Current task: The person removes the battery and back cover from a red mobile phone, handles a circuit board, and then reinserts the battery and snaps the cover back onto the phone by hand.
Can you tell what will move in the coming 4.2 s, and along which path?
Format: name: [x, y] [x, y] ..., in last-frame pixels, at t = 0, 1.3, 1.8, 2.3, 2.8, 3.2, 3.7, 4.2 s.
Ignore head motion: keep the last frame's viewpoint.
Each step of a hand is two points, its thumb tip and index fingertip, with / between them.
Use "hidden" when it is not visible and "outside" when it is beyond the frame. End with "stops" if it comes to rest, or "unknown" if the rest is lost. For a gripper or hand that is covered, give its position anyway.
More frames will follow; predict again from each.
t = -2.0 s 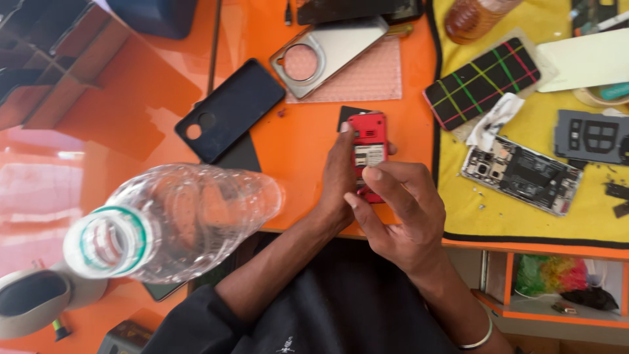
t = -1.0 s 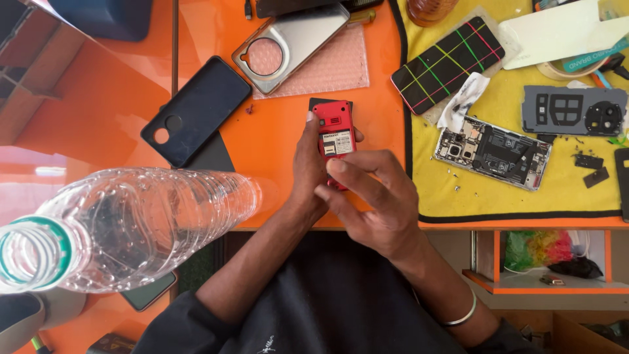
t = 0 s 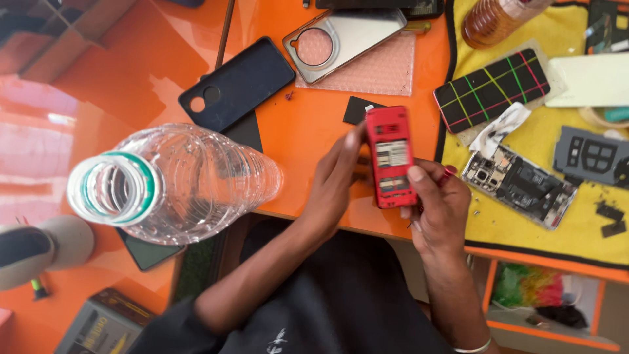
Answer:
red mobile phone: [391, 157] [403, 154] [401, 155] [355, 151] [366, 156] stops
red precision screwdriver: [440, 181] [444, 176] [445, 176] [411, 182] [377, 161] [370, 165] stops
clear empty plastic bottle: [182, 183] [161, 20] [150, 47] stops
left hand: [351, 140]/[373, 133] [183, 35]/outside [174, 93]/[62, 42] [313, 108]/[374, 113] [332, 119]/[384, 121] stops
right hand: [416, 169]/[405, 167] [423, 168]/[418, 164] [425, 168]/[418, 163] [417, 162]/[400, 158] [382, 160]/[404, 142] [376, 166]/[391, 141] [359, 171]/[382, 160] [361, 171]/[389, 155]

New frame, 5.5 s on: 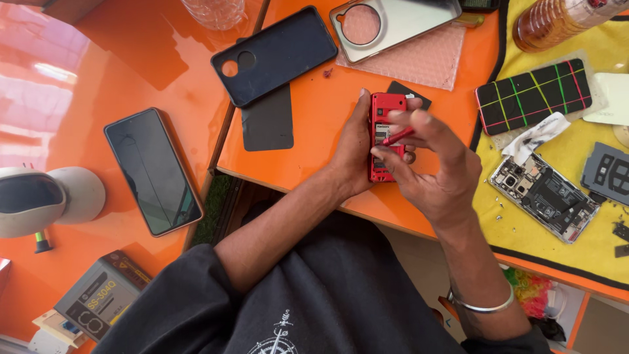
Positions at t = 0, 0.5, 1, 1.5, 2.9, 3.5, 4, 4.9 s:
right hand: [382, 144]/[423, 111] [376, 146]/[408, 120] [388, 143]/[415, 110] [371, 153]/[400, 122] [385, 143]/[410, 129] [384, 146]/[411, 120] [385, 141]/[420, 113] [381, 146]/[414, 117]

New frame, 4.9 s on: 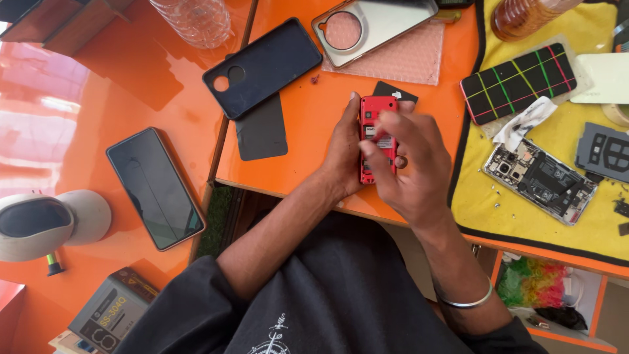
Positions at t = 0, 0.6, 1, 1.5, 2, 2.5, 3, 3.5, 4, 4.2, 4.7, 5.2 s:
red mobile phone: [378, 140] [382, 140] [380, 141] [384, 144] [386, 144] [386, 146] [384, 152] [388, 157] stops
red precision screwdriver: [375, 138] [380, 136] [396, 133] [412, 79] [396, 85] [403, 77] [397, 82] [401, 88] stops
left hand: [351, 94]/[407, 106] [353, 98]/[398, 114] [353, 97]/[402, 110] [358, 96]/[404, 118] [357, 100]/[404, 110] [362, 102]/[406, 120] [359, 101]/[404, 122] [370, 104]/[412, 134] [371, 105]/[412, 141] [367, 103]/[415, 132] stops
right hand: [367, 149]/[391, 119] [377, 149]/[388, 116] [380, 141]/[404, 107] [398, 92]/[455, 51] [381, 99]/[418, 62] [372, 91]/[431, 51] [382, 97]/[419, 55] [387, 101]/[420, 61] [407, 96]/[425, 54] [402, 93]/[425, 55] [387, 97]/[409, 66] [398, 89]/[423, 55]

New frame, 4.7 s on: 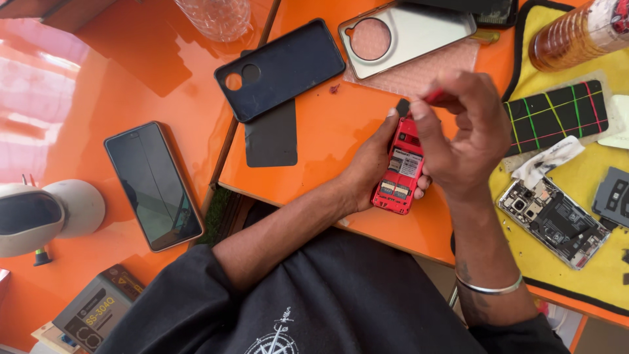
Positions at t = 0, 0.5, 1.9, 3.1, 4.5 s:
red precision screwdriver: [429, 99] [431, 99] [442, 104] [440, 104] [445, 107]
right hand: [414, 106]/[445, 77] [428, 99]/[461, 68] [419, 113]/[473, 76] [413, 110]/[459, 77] [425, 119]/[476, 91]

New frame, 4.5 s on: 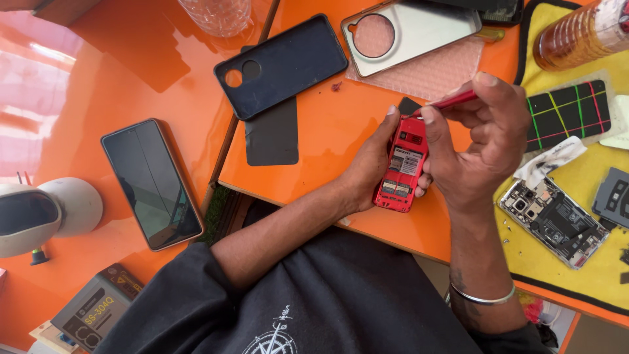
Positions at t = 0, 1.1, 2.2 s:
red mobile phone: [404, 164] [403, 167] [424, 137]
red precision screwdriver: [447, 102] [493, 116] [454, 127]
left hand: [390, 105]/[430, 147] [391, 106]/[449, 142] [398, 86]/[432, 79]
right hand: [426, 114]/[480, 86] [497, 120]/[578, 75] [461, 144]/[430, 128]

